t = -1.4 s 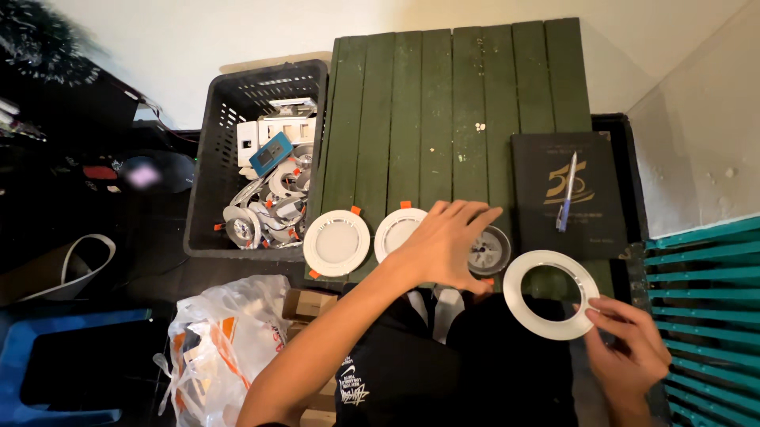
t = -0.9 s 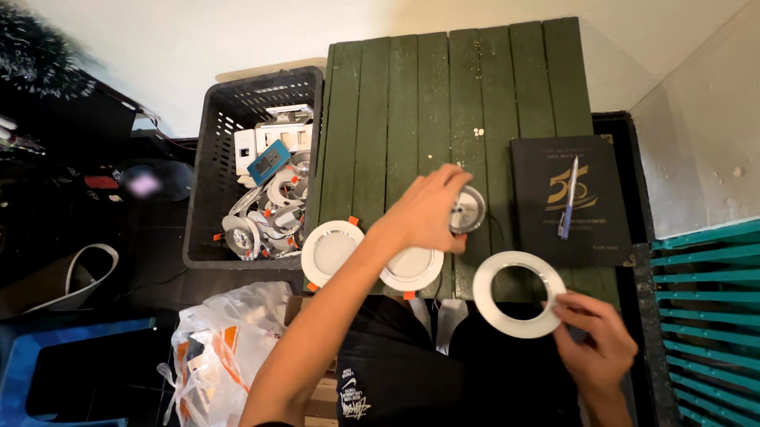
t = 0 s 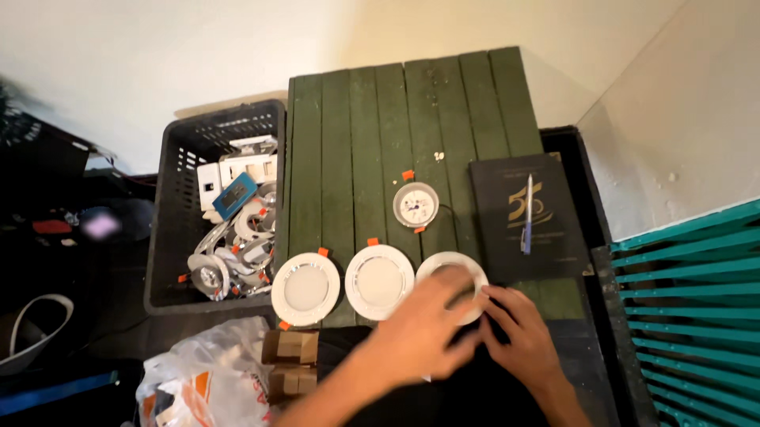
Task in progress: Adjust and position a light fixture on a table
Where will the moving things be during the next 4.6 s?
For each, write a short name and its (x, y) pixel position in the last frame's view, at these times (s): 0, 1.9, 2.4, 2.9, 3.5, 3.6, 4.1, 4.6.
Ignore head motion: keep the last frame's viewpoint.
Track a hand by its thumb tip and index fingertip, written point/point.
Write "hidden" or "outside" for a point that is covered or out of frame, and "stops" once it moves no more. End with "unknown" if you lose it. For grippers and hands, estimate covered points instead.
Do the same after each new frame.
black book with gold lettering: (528, 217) (505, 93) (491, 90) stops
blue and white pen: (528, 215) (502, 78) hidden hidden hidden (492, 81) stops
right hand: (483, 317)/(479, 298) (473, 138)/(504, 92) unknown

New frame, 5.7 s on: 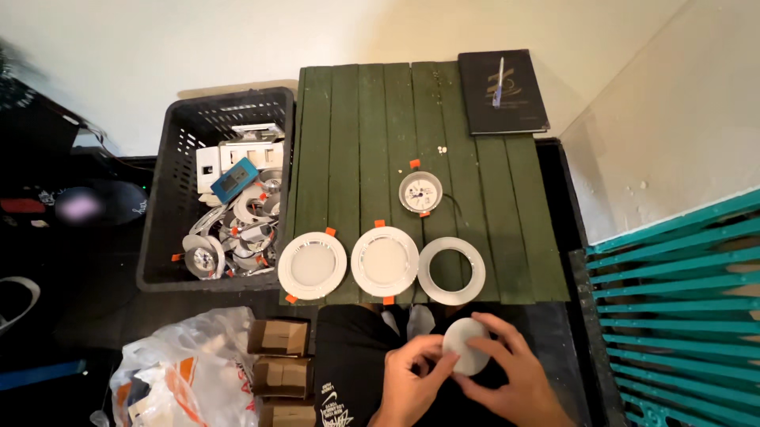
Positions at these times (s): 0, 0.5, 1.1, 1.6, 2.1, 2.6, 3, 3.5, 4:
frosted white diffuser disc: (467, 346) (463, 277) (451, 273) stops
left hand: (455, 354)/(451, 345) (463, 360)/(465, 338) (452, 350)/(458, 330) (451, 348)/(458, 330) (453, 351)/(459, 332) (451, 351)/(458, 331) (449, 354)/(458, 326) (451, 352)/(457, 325) (451, 349)/(454, 336)
right hand: (460, 375)/(466, 343) (455, 300)/(462, 275) (446, 298)/(451, 272) (458, 298)/(460, 275) (461, 299)/(459, 283) (430, 296)/(436, 267) (429, 304)/(433, 277) (432, 312)/(435, 282) (452, 301)/(454, 278)

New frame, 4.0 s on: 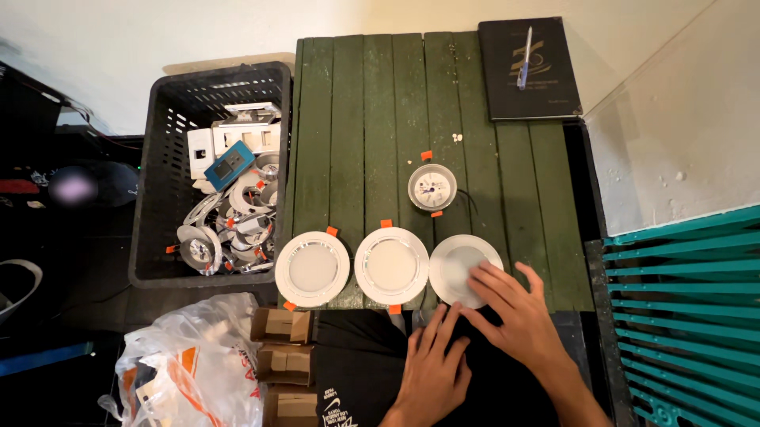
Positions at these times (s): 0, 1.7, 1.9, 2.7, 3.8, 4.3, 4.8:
round grey LED housing with orange clips: (432, 187) (432, 187) (432, 187) (432, 187) (432, 187) (434, 182) (544, 298)
white trim ring: (465, 272) (465, 272) (465, 272) (462, 260) (478, 261) stops
frosted white diffuser disc: (465, 270) (458, 262) (458, 262) (462, 260) (478, 260) stops
left hand: (461, 357)/(466, 344) (461, 349)/(471, 335) (461, 347)/(470, 338) (472, 361)/(480, 353) (474, 363)/(481, 352) (473, 361)/(481, 349) (486, 364)/(488, 352)

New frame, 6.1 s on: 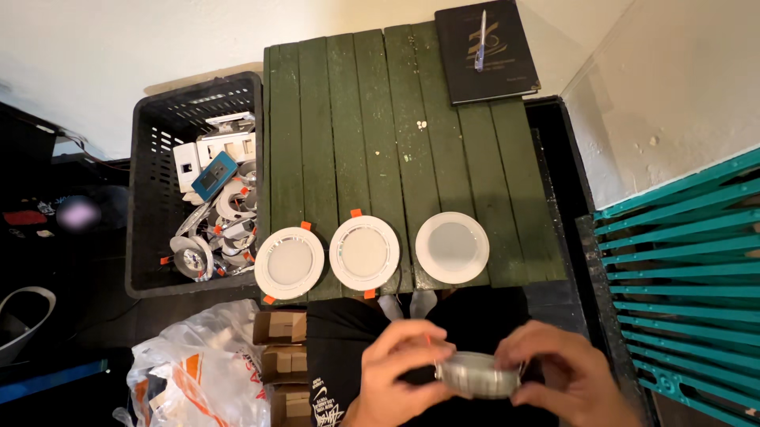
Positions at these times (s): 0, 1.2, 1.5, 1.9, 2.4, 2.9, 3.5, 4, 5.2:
round grey LED housing with orange clips: (477, 374) (478, 335) (481, 352) (481, 342) (472, 288) (465, 237) (459, 242) stops
left hand: (465, 381)/(449, 352) (458, 351)/(453, 316) (456, 353)/(463, 354) (461, 358)/(459, 323) (455, 294)/(465, 263) (454, 266)/(456, 220) (443, 270)/(451, 221) stops
right hand: (512, 392)/(510, 359) (507, 347)/(505, 320) (517, 370)/(518, 348) (514, 352)/(511, 325) (483, 325)/(486, 268) (478, 268)/(485, 223) (472, 267)/(478, 228) stops

